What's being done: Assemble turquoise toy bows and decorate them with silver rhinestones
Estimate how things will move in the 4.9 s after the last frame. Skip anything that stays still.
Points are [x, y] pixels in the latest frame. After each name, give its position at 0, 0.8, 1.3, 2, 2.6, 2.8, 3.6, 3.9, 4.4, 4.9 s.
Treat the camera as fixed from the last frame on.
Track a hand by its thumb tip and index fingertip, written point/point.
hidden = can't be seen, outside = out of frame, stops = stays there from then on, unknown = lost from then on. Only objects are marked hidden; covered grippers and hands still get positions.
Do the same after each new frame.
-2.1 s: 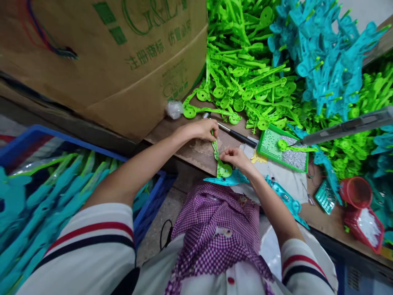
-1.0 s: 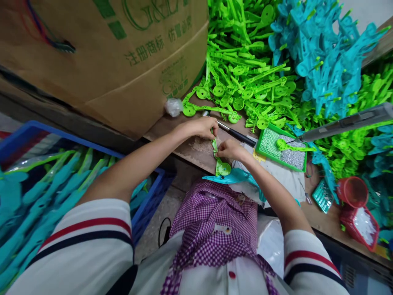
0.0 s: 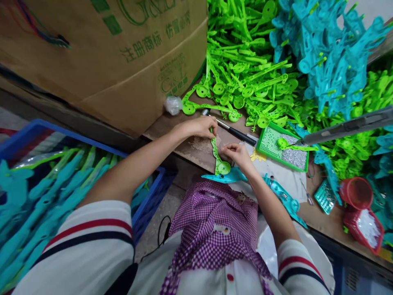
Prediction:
left hand: [213, 136]/[214, 136] [217, 150]/[219, 143] [215, 147]/[214, 147] [214, 149]/[215, 149] [212, 153]/[215, 150] [213, 155]/[216, 150] [217, 154]/[219, 149] [217, 154]/[218, 149] [217, 154]/[220, 149] [218, 156]/[222, 158]
right hand: [221, 148]/[222, 152] [222, 149]/[221, 151] [217, 151]/[216, 148] [217, 149]/[219, 151] [218, 154]/[219, 155] [218, 154]/[218, 155] [218, 154]/[219, 155] [221, 152]/[222, 155] [220, 167]/[220, 166] [226, 162]/[224, 157]

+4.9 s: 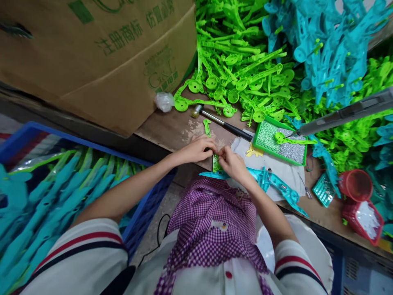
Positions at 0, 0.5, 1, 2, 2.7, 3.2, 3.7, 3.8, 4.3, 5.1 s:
turquoise toy bow body: [264, 179] [264, 179] [264, 179] [264, 179] [264, 179] [268, 178] [269, 177] [272, 179] [275, 181] [266, 182]
green bow limb base half: [215, 157] [215, 160] [215, 157] [218, 161] [215, 149] [214, 148] [214, 147] [215, 148] [214, 146] [218, 150]
left hand: [212, 152]/[217, 155] [217, 156]/[216, 156] [216, 157]/[216, 157] [215, 159]/[225, 166] [216, 161]/[231, 169] [215, 161]/[231, 169] [217, 162]/[232, 168] [217, 162]/[232, 168] [216, 162]/[231, 168] [203, 153]/[204, 146]
right hand: [221, 158]/[219, 154] [222, 157]/[222, 154] [226, 164]/[225, 162] [233, 174]/[229, 169] [237, 171]/[236, 169] [239, 168]/[239, 169] [240, 167]/[243, 170] [244, 168]/[246, 170] [252, 169]/[250, 171] [224, 166]/[221, 159]

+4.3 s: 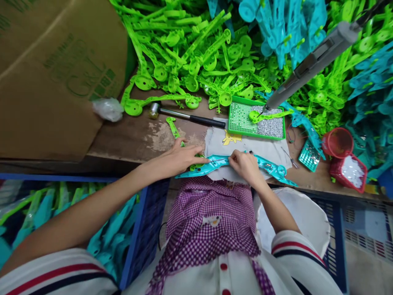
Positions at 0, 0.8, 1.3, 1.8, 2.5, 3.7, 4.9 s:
turquoise toy bow body: [258, 162] [250, 166] stops
green bow limb base half: [183, 145] [187, 148] [184, 144] [185, 143] [186, 145] [185, 144] [183, 137]
left hand: [191, 160]/[209, 162] [172, 155]/[171, 148] [178, 144]/[179, 142] [182, 141]/[183, 138] [180, 142]/[186, 142] [179, 134]/[179, 133] [178, 133]/[176, 127]
right hand: [232, 157]/[232, 159] [198, 163]/[194, 156] [186, 147]/[184, 141] [188, 147]/[184, 143] [189, 148]/[184, 142] [188, 146]/[182, 137] [187, 148]/[181, 140]

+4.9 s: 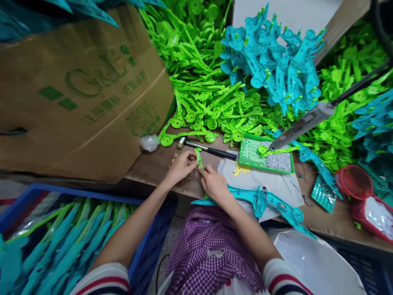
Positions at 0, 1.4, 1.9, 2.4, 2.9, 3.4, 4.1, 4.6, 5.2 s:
green bow limb base half: [201, 166] hidden [202, 167] [203, 172] stops
translucent plastic blade insert: hidden hidden [175, 168] [185, 164] [184, 160] [175, 180] [181, 167] [175, 186] [176, 181]

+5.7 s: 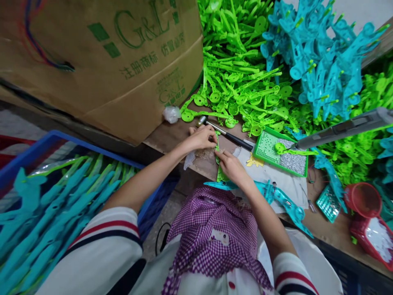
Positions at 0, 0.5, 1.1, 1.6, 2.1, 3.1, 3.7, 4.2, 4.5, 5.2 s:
green bow limb base half: [218, 157] [219, 159] [218, 159] [219, 158] [219, 162] [217, 163] [218, 162] [216, 160] [227, 170] [232, 159]
translucent plastic blade insert: [190, 158] [196, 144] [209, 155] [215, 155] [214, 157] [215, 164] [214, 161] [215, 160] [226, 158] [226, 158]
green bow limb half with disc end: [201, 113] [201, 113] [201, 113] [201, 113] [201, 113] [201, 113] [201, 113] [201, 113] [201, 113] [201, 128]
left hand: [215, 144]/[215, 143] [194, 151]/[194, 141] [211, 158]/[208, 148] [216, 158]/[212, 148] [215, 164]/[211, 152] [213, 152]/[216, 145] [212, 151]/[214, 141] [211, 149]/[215, 141] [228, 135]/[232, 127] [235, 125]/[236, 124]
right hand: [222, 161]/[214, 152] [222, 160]/[214, 153] [223, 159]/[213, 152] [223, 160]/[213, 151] [221, 165]/[213, 156] [220, 166]/[211, 153] [222, 163]/[219, 152] [217, 151]/[211, 148] [224, 155]/[219, 144] [239, 172]/[231, 163]

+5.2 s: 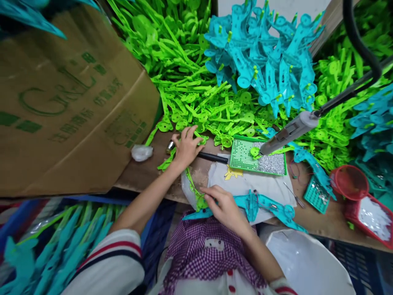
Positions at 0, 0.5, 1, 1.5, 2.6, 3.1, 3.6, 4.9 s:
green bow limb base half: [194, 189] [192, 193] [196, 200] [196, 200] hidden hidden hidden hidden
green bow limb cover half: hidden hidden [207, 154] [202, 173] [190, 188] [192, 188] [192, 185] [200, 187]
green bow limb half with disc end: [171, 156] [171, 154] [168, 157] [168, 152] [164, 148] stops
gray electric screwdriver: [289, 134] [289, 134] [289, 134] [289, 134] [289, 134] [289, 134] [289, 134] [283, 126]
left hand: [203, 145]/[204, 143] [206, 144]/[206, 148] [205, 167]/[203, 167] [163, 169]/[170, 162] [181, 171]/[185, 165] [184, 172]/[188, 167] [185, 169]/[189, 165] [195, 177]/[192, 166]
right hand: [208, 197]/[199, 190] [209, 201]/[201, 195] [209, 161]/[197, 165] [213, 189]/[208, 188] [200, 198]/[199, 199] [203, 202]/[202, 192] [203, 210]/[197, 201] [276, 127]/[269, 118]

